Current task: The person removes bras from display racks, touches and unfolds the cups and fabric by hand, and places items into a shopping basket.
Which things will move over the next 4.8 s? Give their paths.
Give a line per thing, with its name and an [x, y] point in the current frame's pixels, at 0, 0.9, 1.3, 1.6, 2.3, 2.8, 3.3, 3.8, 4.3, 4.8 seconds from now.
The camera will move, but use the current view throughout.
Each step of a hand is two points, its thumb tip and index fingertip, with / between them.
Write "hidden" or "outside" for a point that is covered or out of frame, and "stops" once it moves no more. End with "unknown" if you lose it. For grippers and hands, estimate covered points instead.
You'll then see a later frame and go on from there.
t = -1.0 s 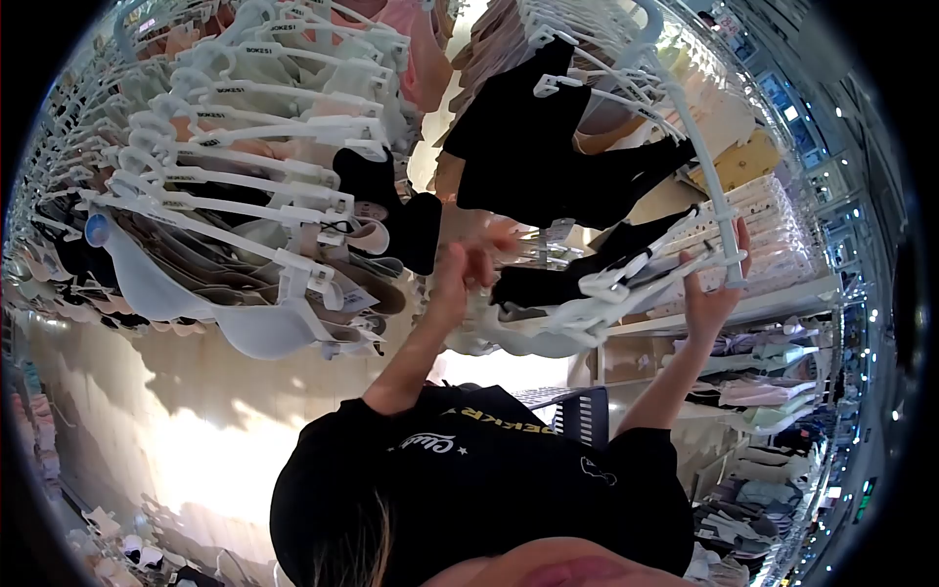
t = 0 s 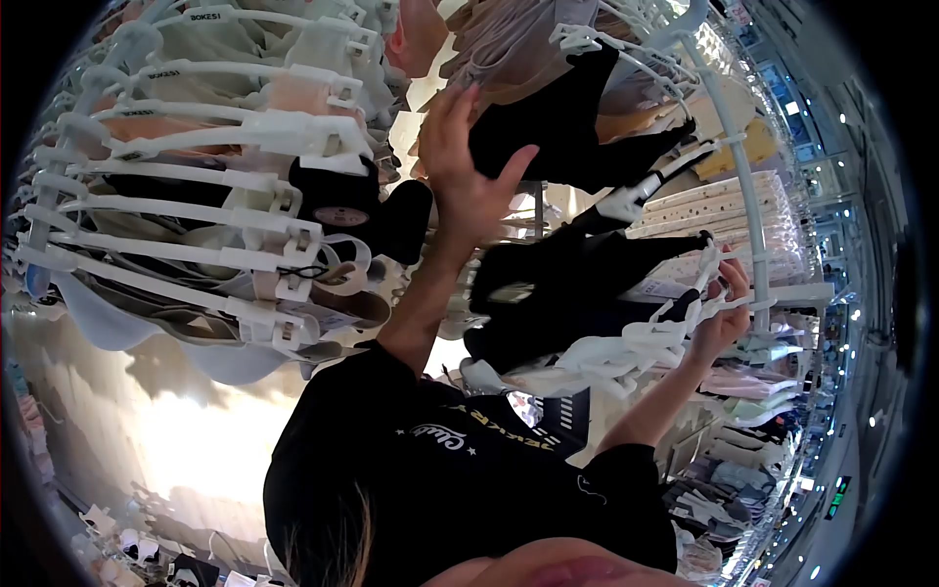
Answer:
bunch of bras on white hangers: [580, 308] [576, 287] [583, 278] [575, 299] [564, 289] [537, 269] [533, 245] [560, 251] [640, 288] [623, 348]
left hand: [520, 136]/[497, 111] [581, 147]/[552, 106] [595, 156]/[579, 150] [580, 253]/[575, 246] [537, 267]/[560, 258] [581, 360]/[559, 229] [603, 303]/[599, 260] [609, 283]/[594, 251] [596, 303]/[595, 262] [671, 308]/[680, 269]
right hand: [715, 280]/[721, 264] [715, 272]/[725, 257] [720, 282]/[734, 267] [722, 291]/[735, 277] [720, 322]/[771, 273] [673, 311]/[660, 236] [677, 229]/[665, 185] [692, 288]/[693, 268] [772, 351]/[788, 339] [766, 390]/[789, 373]

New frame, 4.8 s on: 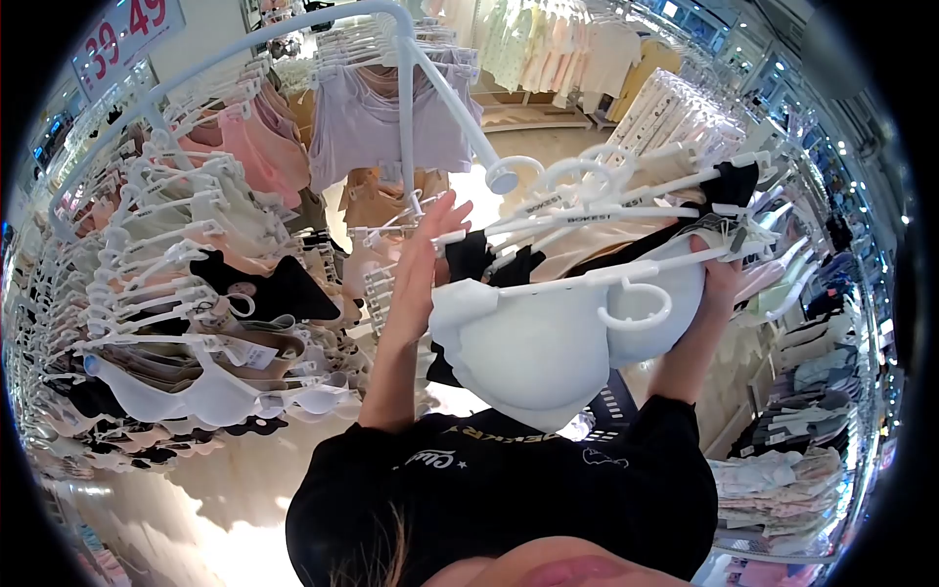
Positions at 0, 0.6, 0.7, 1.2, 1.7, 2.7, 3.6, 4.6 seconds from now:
bunch of bras on white hangers: [572, 308] [552, 303] [555, 302] [607, 415] [586, 446] [573, 414] stops
black shopping basket: [599, 411] [599, 411] [599, 411] [599, 411] [599, 411] [648, 432] [620, 441] [579, 472]
left hand: [427, 231]/[446, 200] [473, 185]/[462, 157] [468, 200]/[462, 178] [595, 415]/[597, 377] [641, 465]/[650, 430] [693, 433]/[701, 426] outside outside
right hand: [680, 242]/[704, 208] [680, 246]/[689, 222] [684, 262]/[691, 243] [662, 396]/[670, 395] [656, 445]/[663, 445] [555, 464]/[567, 450] [555, 455]/[562, 445] [562, 496]/[580, 501]

